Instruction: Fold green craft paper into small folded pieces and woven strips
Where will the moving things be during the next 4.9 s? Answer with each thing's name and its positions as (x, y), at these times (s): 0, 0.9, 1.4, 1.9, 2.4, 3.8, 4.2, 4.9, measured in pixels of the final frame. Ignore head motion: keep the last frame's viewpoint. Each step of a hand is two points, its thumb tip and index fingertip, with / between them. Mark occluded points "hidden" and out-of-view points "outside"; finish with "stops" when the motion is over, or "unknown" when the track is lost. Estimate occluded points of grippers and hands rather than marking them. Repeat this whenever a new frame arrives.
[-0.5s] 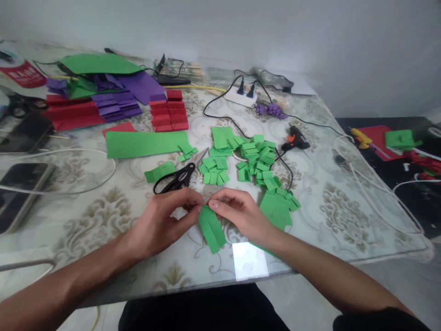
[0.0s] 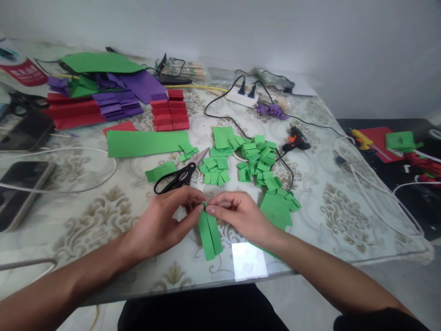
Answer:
folded green paper strip: (209, 233) (217, 229) (217, 228) (217, 229) (217, 228) (217, 230) (217, 232) (221, 232)
left hand: (199, 206)/(204, 203) (203, 204)/(203, 210) (202, 201)/(199, 209) (203, 204)/(198, 211) (202, 205)/(199, 212) (202, 206)/(199, 214) (203, 205)/(201, 215) (204, 207)/(203, 212)
right hand: (203, 211)/(206, 211) (205, 206)/(209, 206) (206, 203)/(207, 210) (208, 205)/(207, 211) (209, 206)/(208, 211) (209, 209)/(208, 213) (209, 210)/(208, 213) (210, 205)/(210, 212)

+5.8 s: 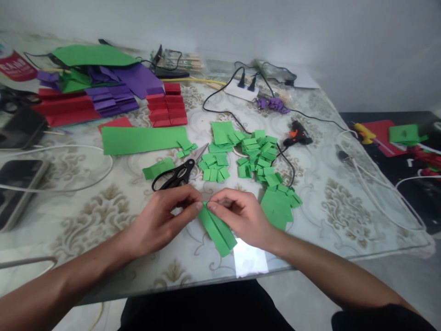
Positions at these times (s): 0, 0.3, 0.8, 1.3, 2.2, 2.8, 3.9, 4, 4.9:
folded green paper strip: (218, 230) (219, 230) (218, 234) (217, 234) (211, 235) (211, 236) (195, 223) (195, 224) (202, 207)
left hand: (202, 203)/(200, 213) (202, 203)/(201, 210) (202, 205)/(199, 213) (202, 205)/(201, 213) (201, 204)/(200, 213) (201, 206)/(199, 215) (200, 204)/(201, 200) (200, 205)/(202, 201) (199, 205)/(205, 202)
right hand: (206, 206)/(208, 210) (206, 205)/(209, 209) (205, 209)/(207, 214) (205, 210)/(207, 215) (211, 211)/(210, 215) (211, 212)/(212, 217) (212, 204)/(207, 203) (210, 205)/(207, 202) (210, 202)/(208, 199)

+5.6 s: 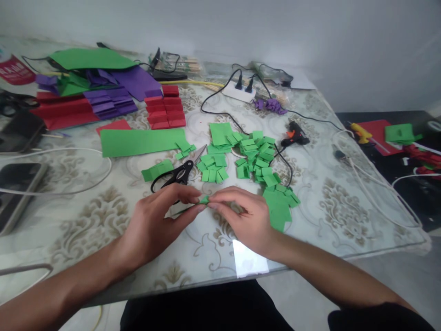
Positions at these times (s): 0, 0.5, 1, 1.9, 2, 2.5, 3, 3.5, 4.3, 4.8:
folded green paper strip: (198, 202) (194, 206) (197, 220) (219, 226) (219, 226) (218, 224) (219, 225) (216, 216) (217, 218) (221, 225)
left hand: (199, 204)/(197, 199) (195, 208)/(197, 210) (198, 207)/(200, 206) (202, 201)/(199, 212) (202, 202)/(199, 213) (202, 202)/(197, 212) (201, 204)/(196, 214) (203, 201)/(201, 211) (202, 203)/(201, 214) (203, 208)/(201, 219)
right hand: (211, 201)/(208, 204) (201, 215)/(203, 197) (205, 208)/(212, 187) (212, 206)/(205, 207) (211, 207)/(205, 209) (202, 206)/(205, 208) (203, 209)/(204, 209) (202, 218)/(206, 214) (202, 216)/(208, 219) (206, 209)/(210, 212)

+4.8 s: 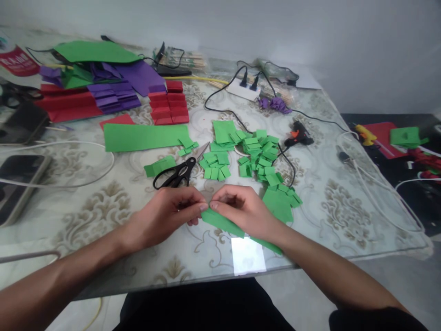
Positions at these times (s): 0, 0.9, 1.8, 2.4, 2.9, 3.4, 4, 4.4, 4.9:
folded green paper strip: (223, 222) (224, 225) (222, 235) (219, 240) (192, 215) (193, 222) (193, 228) stops
left hand: (205, 205)/(202, 215) (205, 206)/(202, 216) (205, 214)/(201, 223) (206, 213)/(201, 222) (205, 197)/(202, 204) (205, 202)/(205, 205) (204, 202)/(206, 206) (207, 204)/(207, 206) (203, 203)/(205, 205)
right hand: (208, 206)/(212, 209) (212, 205)/(213, 210) (211, 217)/(212, 218) (204, 224)/(211, 222) (204, 209)/(213, 205) (205, 208)/(211, 203) (208, 205)/(210, 202) (206, 211)/(212, 204) (204, 210)/(212, 204)

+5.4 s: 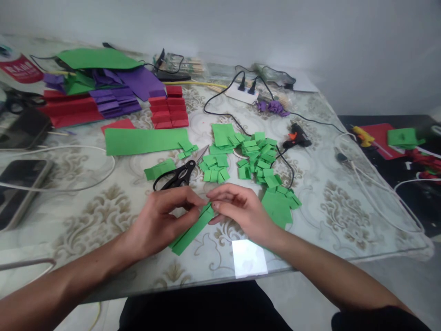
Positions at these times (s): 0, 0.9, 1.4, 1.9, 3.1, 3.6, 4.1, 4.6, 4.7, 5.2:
folded green paper strip: (194, 229) (195, 222) (194, 227) (192, 226) (201, 226) (205, 229) (201, 231) stops
right hand: (210, 204)/(207, 198) (206, 209)/(210, 205) (205, 207)/(210, 208) (204, 220)/(207, 195) (210, 202)/(211, 199) (210, 204)/(208, 204) (208, 206)/(207, 205) (205, 206)/(208, 208) (205, 206)/(208, 209) (209, 203)/(208, 207)

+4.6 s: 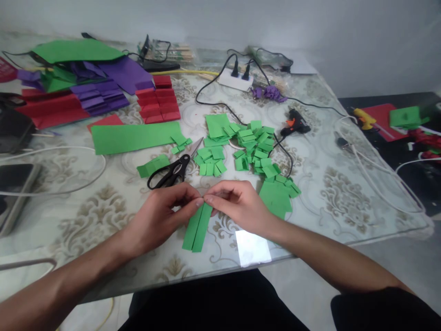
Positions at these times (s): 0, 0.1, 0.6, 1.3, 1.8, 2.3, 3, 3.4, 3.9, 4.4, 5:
folded green paper strip: (197, 226) (197, 227) (198, 225) (203, 227) (202, 227) (200, 227) (198, 226) (200, 227) (196, 228) (200, 219) (202, 215)
left hand: (201, 200)/(197, 210) (202, 200)/(197, 210) (202, 199)/(197, 208) (203, 201)/(199, 210) (202, 200)/(199, 208) (201, 200)/(198, 208) (199, 200)/(197, 209) (197, 203)/(196, 211) (197, 201)/(196, 210) (201, 200)/(199, 189) (193, 190)/(195, 189)
right hand: (200, 201)/(204, 202) (200, 200)/(204, 203) (205, 197)/(204, 201) (205, 199)/(209, 201) (206, 197)/(208, 203) (203, 201)/(204, 206) (202, 200)/(204, 204) (202, 206)/(205, 206) (202, 200)/(207, 208) (202, 203)/(212, 188) (208, 196)/(204, 192)

